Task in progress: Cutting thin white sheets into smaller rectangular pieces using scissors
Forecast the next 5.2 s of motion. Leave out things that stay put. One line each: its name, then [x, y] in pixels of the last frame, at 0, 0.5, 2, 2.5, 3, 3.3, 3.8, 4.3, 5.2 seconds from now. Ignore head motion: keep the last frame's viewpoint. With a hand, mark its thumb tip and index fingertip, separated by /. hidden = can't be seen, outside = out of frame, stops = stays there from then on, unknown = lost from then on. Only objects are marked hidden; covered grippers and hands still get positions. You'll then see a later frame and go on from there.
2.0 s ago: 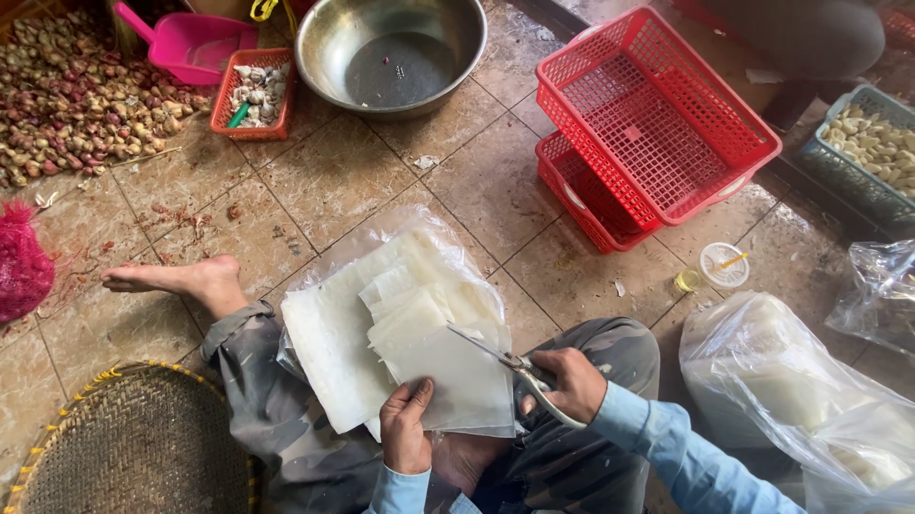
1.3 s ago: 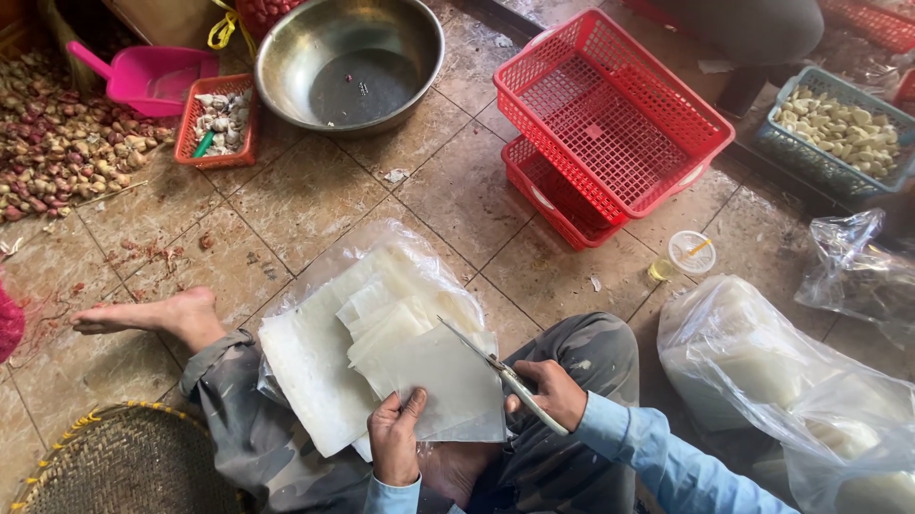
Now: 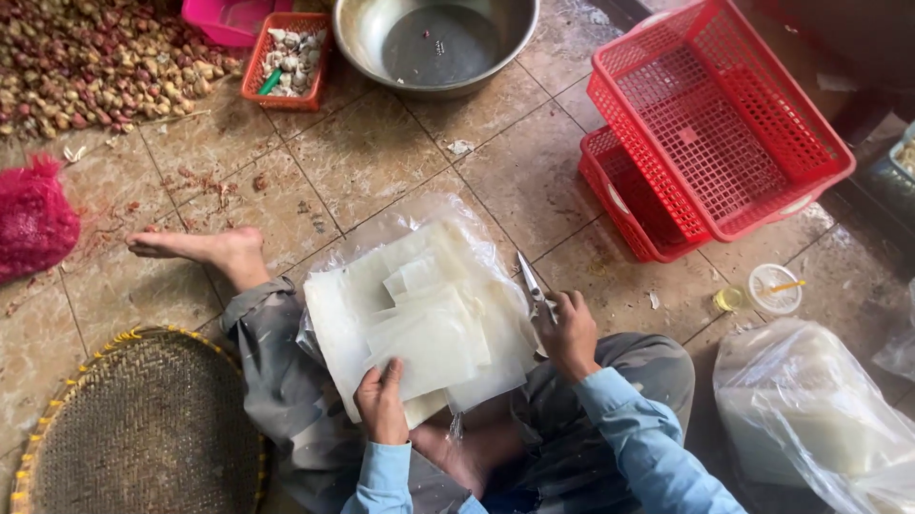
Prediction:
scissors: [539, 296] [543, 329] stops
stack of small white sheets: [422, 347] [432, 339] [434, 456] outside outside outside outside outside outside
left hand: [398, 366]/[399, 362] [416, 354]/[406, 357] [432, 468]/[425, 469] [436, 511]/[439, 484] outside outside outside outside outside
right hand: [539, 308]/[548, 297] [499, 295]/[496, 294] [459, 454]/[460, 415] outside/[448, 464] outside outside outside outside [524, 332]/[532, 317]

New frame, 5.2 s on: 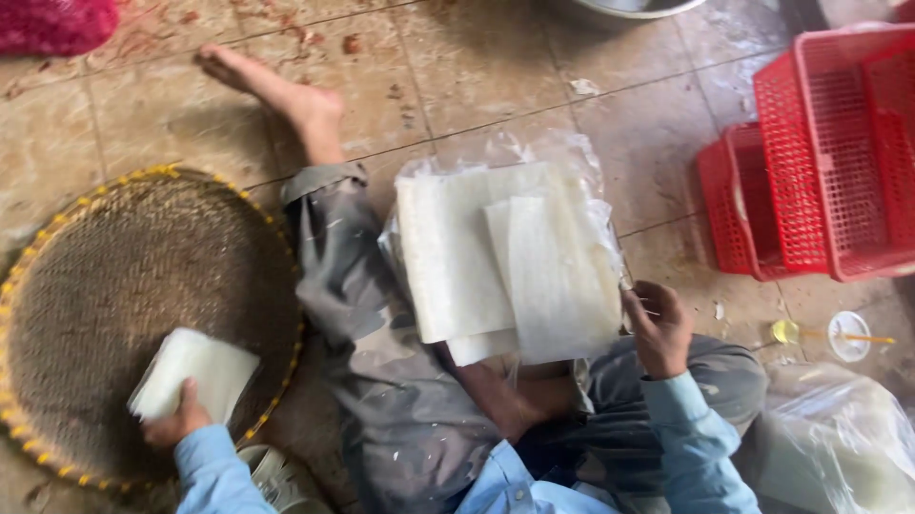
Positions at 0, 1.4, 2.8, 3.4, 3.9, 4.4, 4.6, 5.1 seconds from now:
scissors: [640, 301] [640, 301] [640, 301] [640, 301] [640, 301] [640, 301] [640, 301] [627, 276]
stack of small white sheets: [196, 380] [240, 339] stops
stack of long white sheet strips: [553, 277] [560, 291] [574, 280] [552, 277] [550, 284] [532, 254] [518, 256] [518, 241]
left hand: [186, 371]/[137, 420] [527, 290]/[503, 271] [498, 279]/[497, 269] [503, 291]/[460, 242] [495, 294]/[489, 285] [495, 287]/[477, 269] [486, 288]/[466, 267] [480, 279]/[465, 256]
right hand: [627, 297]/[637, 287] [585, 301]/[604, 292] [646, 293]/[675, 246] [626, 276]/[626, 266] [619, 283]/[624, 266] [597, 263]/[612, 248] [637, 287]/[644, 280] [603, 314]/[623, 309]

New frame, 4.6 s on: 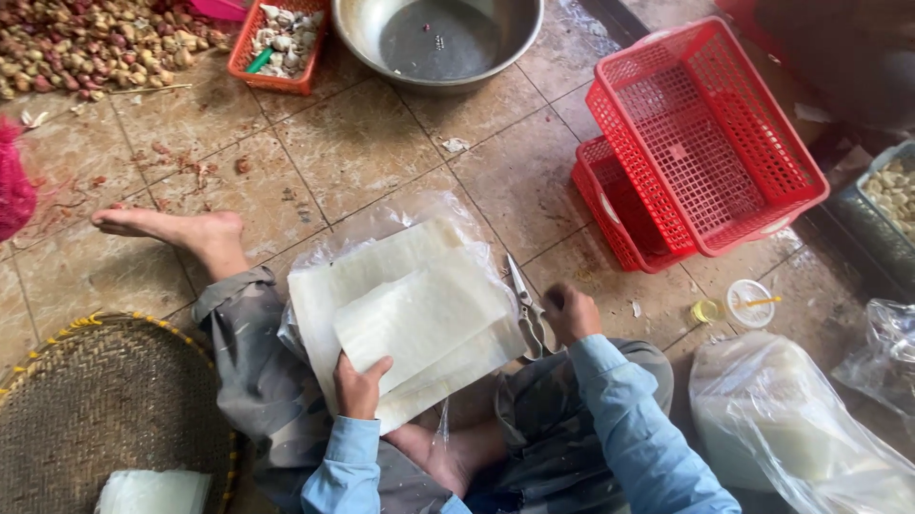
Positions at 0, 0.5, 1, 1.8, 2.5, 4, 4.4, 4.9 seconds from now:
scissors: [525, 304] [526, 304] [509, 420] [455, 428] [463, 407] [438, 370] [430, 366] [475, 375]
stack of long white sheet strips: [419, 317] [407, 306] [390, 295] [418, 320] [422, 330] [407, 335] [399, 340] [364, 355]
left hand: [397, 359]/[374, 345] [382, 355]/[361, 338] [358, 360]/[344, 343] [384, 380]/[367, 356] [390, 384]/[379, 364] [378, 385]/[364, 364] [371, 386]/[362, 374] [365, 388]/[357, 368]
right hand: [540, 305]/[545, 295] [528, 338]/[547, 325] [552, 420]/[529, 407] [475, 434]/[471, 411] [462, 416]/[462, 416] [426, 371]/[438, 399] [428, 362]/[430, 393] [465, 390]/[463, 388]

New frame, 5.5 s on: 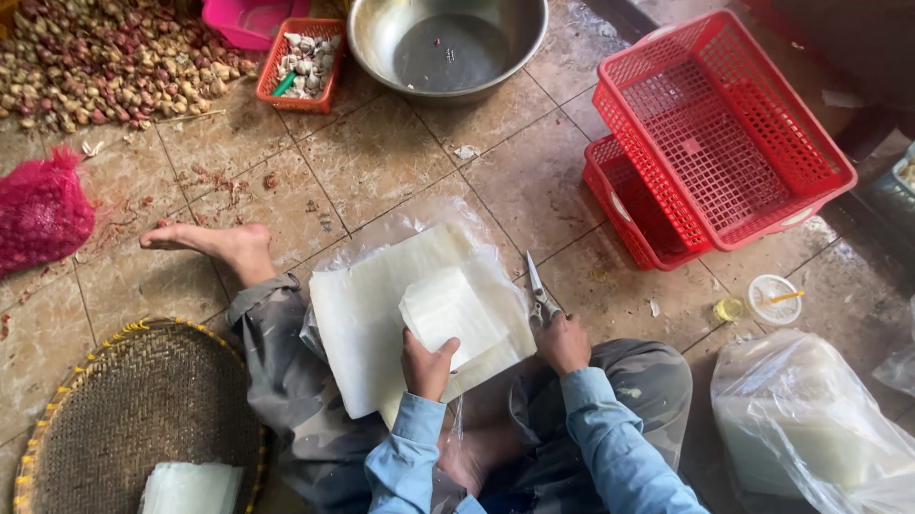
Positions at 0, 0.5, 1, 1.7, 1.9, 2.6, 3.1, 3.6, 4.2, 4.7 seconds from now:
stack of long white sheet strips: [449, 317] [449, 327] [450, 327] [456, 333] [455, 347] outside [186, 506] stops
left hand: [453, 337]/[427, 333] [450, 356]/[414, 346] [452, 349]/[417, 342] [450, 343]/[419, 331] [438, 359]/[417, 340] outside outside [396, 349]/[352, 342] [413, 352]/[368, 339] [411, 352]/[374, 328]
right hand: [535, 332]/[555, 327] [487, 323]/[486, 302] [478, 327]/[488, 303] [485, 337]/[493, 312] [500, 337]/[507, 308] [556, 316]/[557, 310] [543, 320]/[553, 308] [493, 327]/[510, 297] [498, 324]/[511, 294] [502, 321]/[513, 294]

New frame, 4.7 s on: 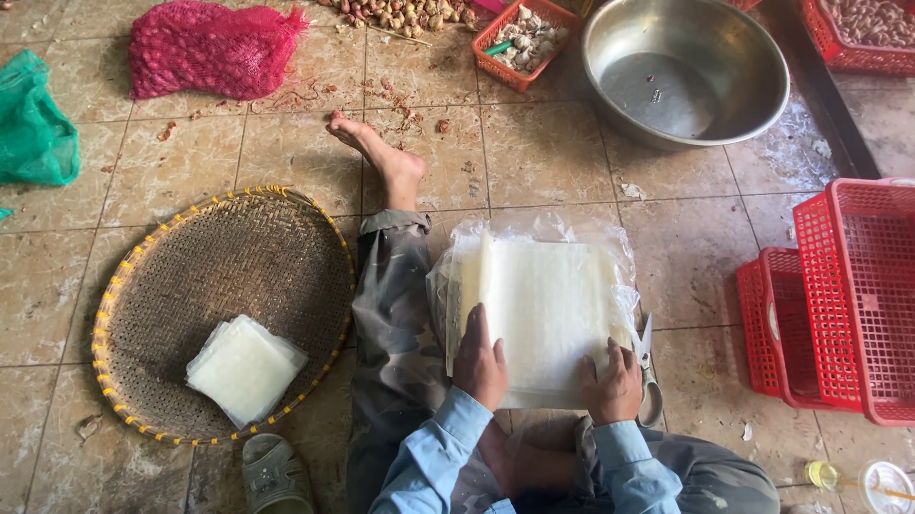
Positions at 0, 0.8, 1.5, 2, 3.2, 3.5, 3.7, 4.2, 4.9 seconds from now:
stack of large white sheets: [543, 314] [530, 315] [530, 315] [531, 318] [546, 319] [578, 332] [610, 355] [589, 324] [551, 313]
left hand: [498, 345]/[480, 306] [494, 333]/[472, 307] [485, 319]/[462, 298] [488, 323]/[472, 309] [480, 327]/[473, 299] [481, 352]/[478, 329] [492, 343]/[487, 336] [494, 318]/[500, 306] [480, 328]/[471, 316]
right hand: [589, 361]/[611, 342] [587, 360]/[609, 340] [588, 362]/[609, 342] [587, 364]/[609, 343] [586, 360]/[617, 341] [602, 364]/[617, 348] [630, 349]/[637, 343] [607, 328]/[611, 344] [635, 389]/[646, 390]

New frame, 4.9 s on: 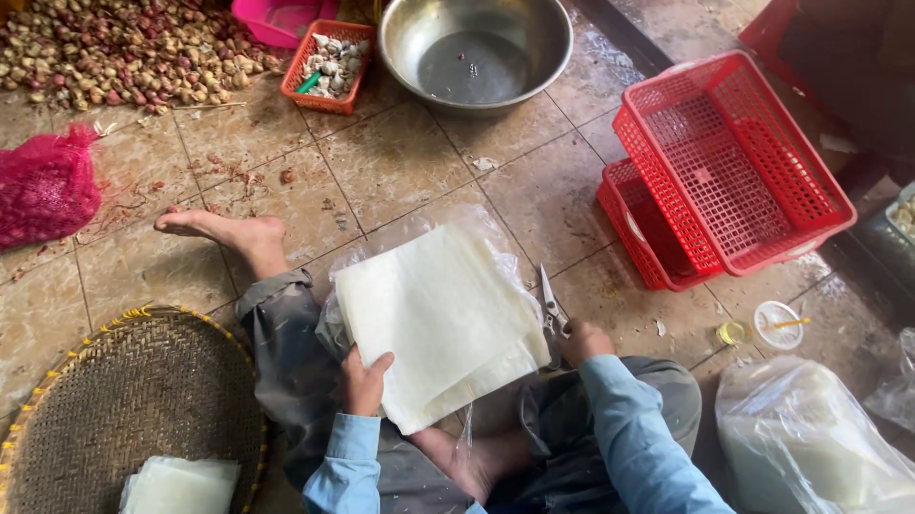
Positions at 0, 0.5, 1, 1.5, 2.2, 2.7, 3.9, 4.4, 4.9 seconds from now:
scissors: [552, 310] [560, 326] [517, 438] [447, 428] [456, 425] [457, 418] [434, 404] [433, 378] [430, 380]
stack of large white sheets: [432, 317] [414, 312] [398, 298] [409, 306] [420, 319] [420, 322] [426, 339] stops
left hand: [392, 354]/[381, 346] [376, 361]/[367, 351] [356, 357]/[346, 342] [368, 367]/[360, 350] [374, 376]/[368, 363] [376, 380]/[369, 365] [384, 389]/[378, 372] stops
right hand: [558, 338]/[568, 333] [563, 327]/[566, 326] [547, 450]/[529, 433] [477, 440]/[474, 429] [470, 439]/[478, 444] [466, 433]/[476, 445] [449, 403]/[451, 424] [446, 367]/[437, 380] [439, 372]/[441, 394]

